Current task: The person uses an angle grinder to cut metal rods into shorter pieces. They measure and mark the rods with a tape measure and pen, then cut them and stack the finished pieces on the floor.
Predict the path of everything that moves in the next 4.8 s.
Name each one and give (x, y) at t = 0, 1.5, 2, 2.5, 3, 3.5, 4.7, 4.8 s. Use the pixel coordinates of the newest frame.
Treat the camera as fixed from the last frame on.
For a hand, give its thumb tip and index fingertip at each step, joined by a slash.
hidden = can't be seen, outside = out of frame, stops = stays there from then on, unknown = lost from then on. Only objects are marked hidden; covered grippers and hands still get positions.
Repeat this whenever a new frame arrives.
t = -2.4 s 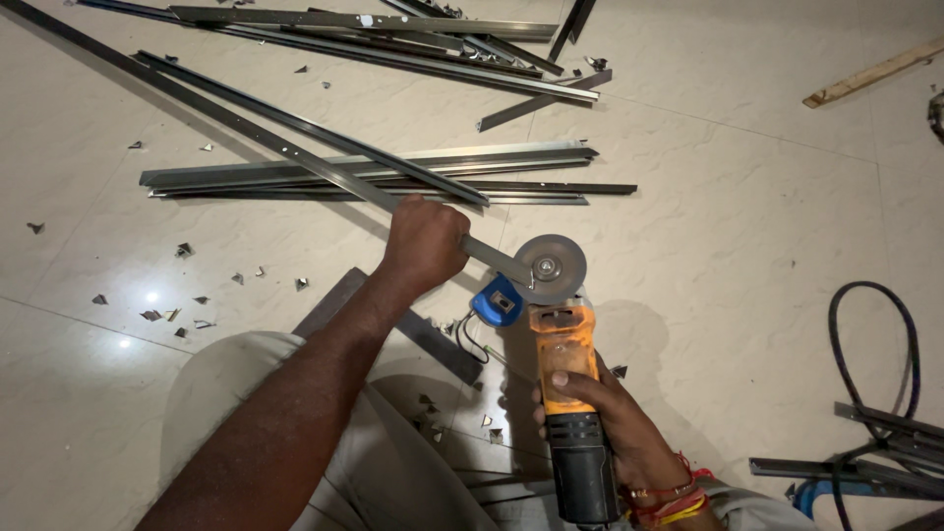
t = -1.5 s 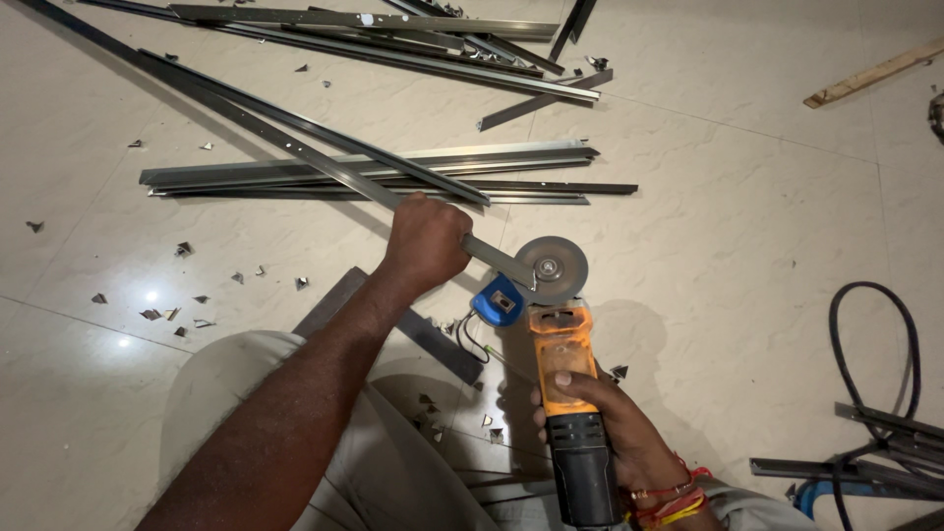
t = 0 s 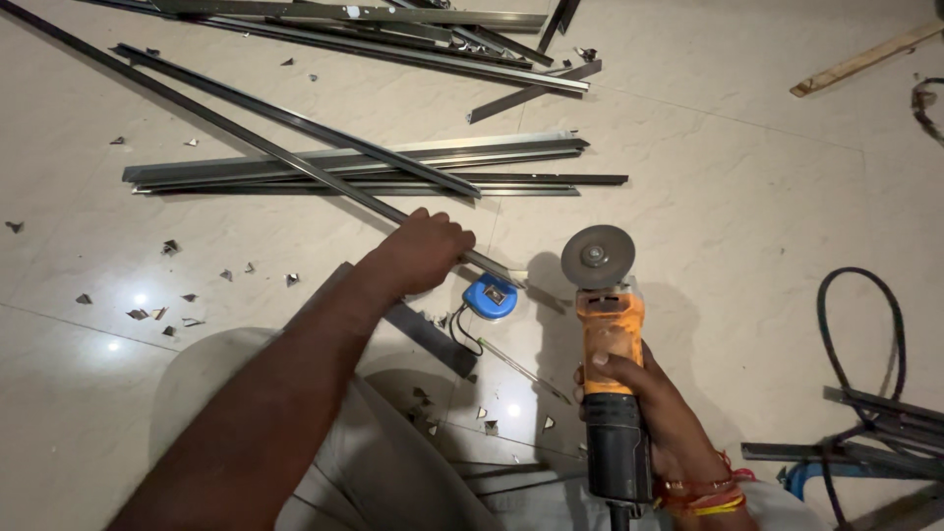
orange and black angle grinder: (612, 363) (591, 365) (587, 366) (585, 368) (593, 362) (627, 342) (646, 320) (651, 320)
long metal rod with white specks: (277, 153) (259, 184) (253, 193) (255, 190) (253, 190) (265, 220) (256, 201) (256, 201)
left hand: (456, 262)/(462, 255) (465, 283)/(465, 281) (462, 282)/(462, 278) (463, 283)/(465, 279) (461, 279)/(465, 275) (439, 280)/(439, 275) (615, 455)/(666, 409) (613, 445)/(664, 376)
right hand: (598, 356)/(594, 339) (573, 368)/(586, 344) (566, 370)/(579, 345) (563, 370)/(580, 348) (574, 366)/(587, 343) (622, 328)/(601, 338) (658, 314)/(619, 306) (667, 315)/(628, 301)

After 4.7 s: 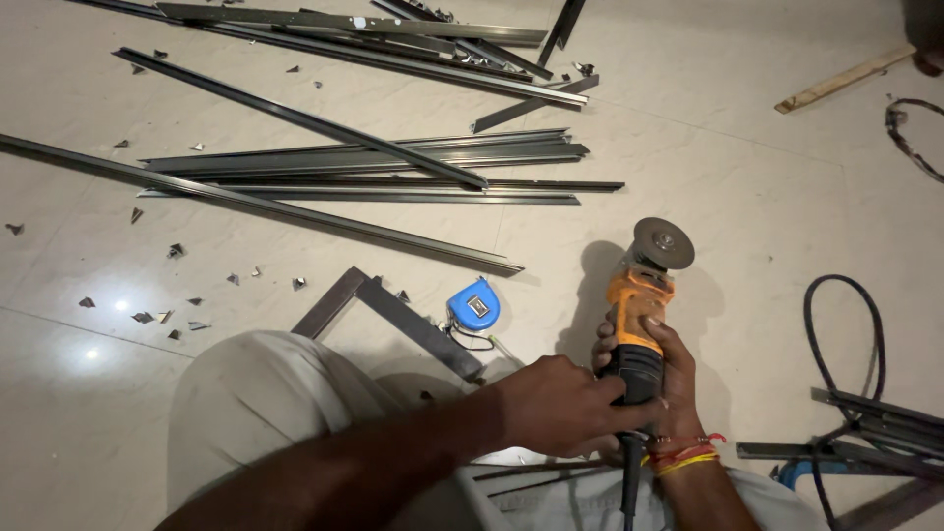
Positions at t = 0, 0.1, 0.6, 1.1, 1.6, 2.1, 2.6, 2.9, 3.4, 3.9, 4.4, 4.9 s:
orange and black angle grinder: (642, 324) (647, 325) (668, 310) (666, 314) (666, 318) (669, 327) (662, 315) stops
long metal rod with white specks: (258, 205) (258, 205) (268, 208) (279, 209) (278, 208) (267, 201) (255, 192) (239, 185) (230, 198) (294, 219) (306, 246) (244, 229)
shorter dark metal channel rod: (301, 119) (301, 119) (301, 119) (301, 119) (301, 119) (301, 119) (301, 119) (301, 119) (317, 125) (331, 121) (393, 184) (293, 164)
left hand: (613, 457)/(662, 412) (610, 447)/(659, 380) (458, 265)/(440, 232) (467, 231)/(437, 247) (491, 252)/(445, 252) (494, 252)/(443, 256) (504, 254)/(448, 257) (498, 249)/(440, 251) (455, 299)/(446, 265) (470, 292)/(469, 267) (454, 306)/(452, 285) (415, 236)/(424, 171)
right hand: (652, 319)/(614, 312) (660, 320)/(623, 307) (680, 301)/(643, 296) (677, 303)/(642, 300) (643, 313)/(649, 334) (654, 331)/(711, 332) (573, 266)/(571, 289) (600, 263)/(583, 287) (504, 202)/(514, 181) (523, 184)/(521, 187) (591, 273)/(586, 287) (560, 294)/(543, 289)

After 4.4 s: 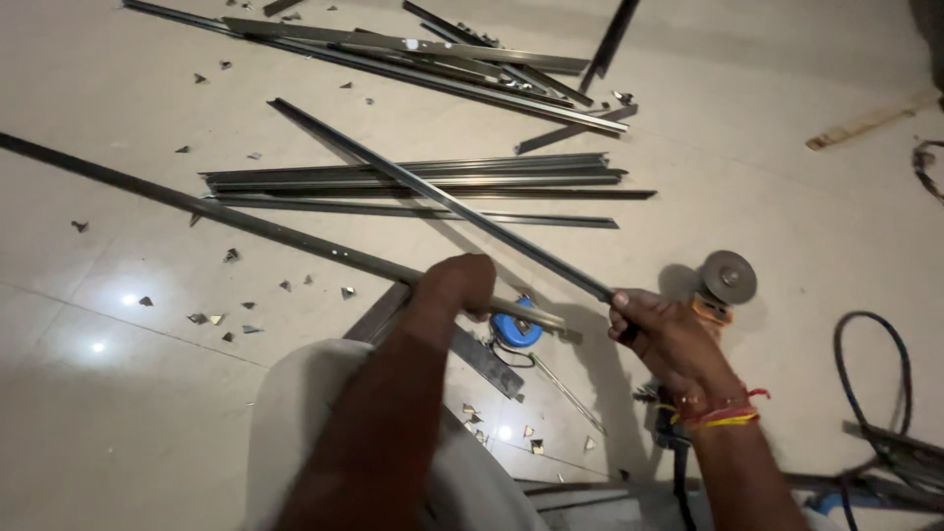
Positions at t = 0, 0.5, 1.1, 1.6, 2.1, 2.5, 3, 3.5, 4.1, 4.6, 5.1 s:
long metal rod with white specks: (339, 254) (292, 237) (272, 234) (301, 235) (321, 223) (317, 225) (317, 221) (321, 219) (324, 217) (328, 227) (329, 224)
shorter dark metal channel rod: (447, 202) (351, 178) (314, 235) (348, 235) (366, 218) (336, 210) (309, 237) (301, 248) (313, 244) (334, 220) (335, 217)
left hand: (477, 319)/(475, 298) (452, 251)/(466, 189) (397, 271)/(400, 272) (422, 301)/(433, 274) (507, 298)/(522, 279) (484, 283)/(499, 269) (482, 289)/(490, 281) (483, 283)/(487, 275) (491, 283)/(498, 273) (502, 297)/(504, 287) (502, 299)/(506, 291)
right hand: (620, 295)/(614, 308) (588, 314)/(569, 308) (528, 323)/(527, 305) (542, 318)/(540, 297) (546, 319)/(545, 290) (543, 319)/(546, 294) (551, 315)/(548, 291) (561, 304)/(552, 285) (559, 308)/(556, 286) (560, 316)/(557, 291) (553, 319)/(554, 292)

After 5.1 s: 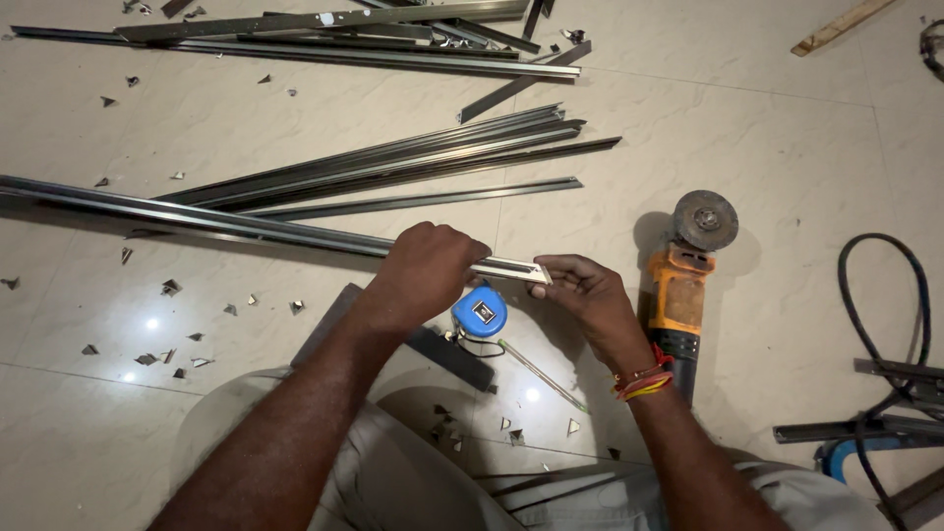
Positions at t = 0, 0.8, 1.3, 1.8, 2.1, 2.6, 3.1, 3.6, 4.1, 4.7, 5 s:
shorter dark metal channel rod: (271, 229) (269, 228) (266, 228) (269, 232) (268, 231) (269, 233) (282, 236) (284, 230) (285, 228) (284, 226) (294, 227)
left hand: (477, 279)/(481, 271) (478, 281)/(482, 270) (476, 278)/(476, 274) (477, 283)/(477, 272) (475, 283)/(477, 271) (474, 283)/(473, 274) (483, 282)/(486, 267) (485, 273)/(487, 261) (476, 267)/(488, 255) (478, 264)/(490, 250) (489, 265)/(499, 249)
right hand: (537, 291)/(536, 261) (540, 291)/(539, 269) (540, 293)/(537, 270) (540, 292)/(538, 271) (540, 293)/(537, 271) (539, 291)/(535, 272) (546, 283)/(542, 266) (546, 279)/(546, 260) (550, 279)/(551, 254) (550, 276)/(551, 261) (547, 273)/(549, 245)

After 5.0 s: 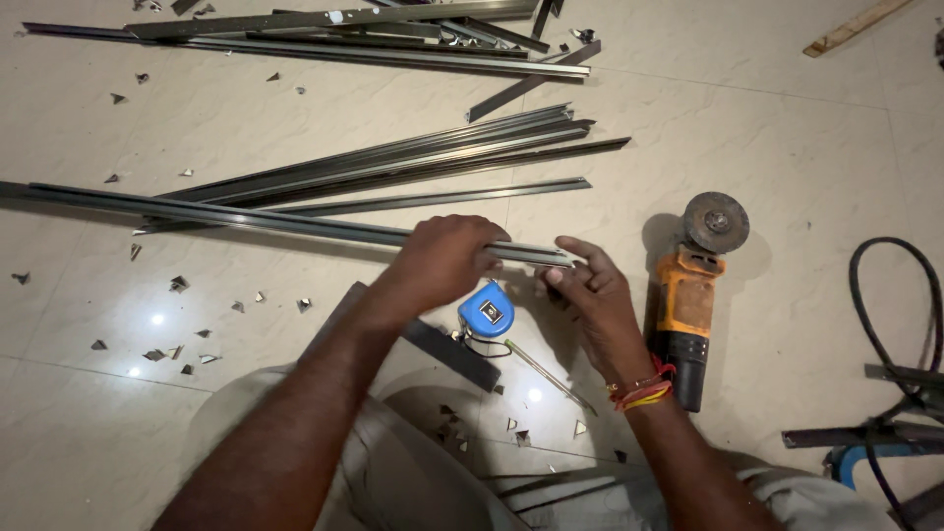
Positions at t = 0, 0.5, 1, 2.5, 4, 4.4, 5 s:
long metal rod with white specks: (280, 227) (294, 221) (277, 209) (273, 227) (248, 220) stops
shorter dark metal channel rod: (301, 224) (368, 221) (508, 216) (674, 256) (750, 317) stops
pen with green end: (552, 378) (552, 378) (552, 378) (552, 378) (541, 194) (495, 209) (493, 216)
left hand: (495, 265)/(505, 249) (571, 258)/(574, 248) (610, 246)/(601, 226) (521, 260)/(494, 251) (608, 291)/(619, 261) (638, 294)/(638, 290) (632, 299)/(633, 289)
right hand: (553, 273)/(555, 245) (609, 248)/(597, 235) (803, 238)/(784, 233) (909, 313)/(867, 311) (514, 237)/(514, 233) (477, 247)/(487, 245) (475, 250)/(482, 244)

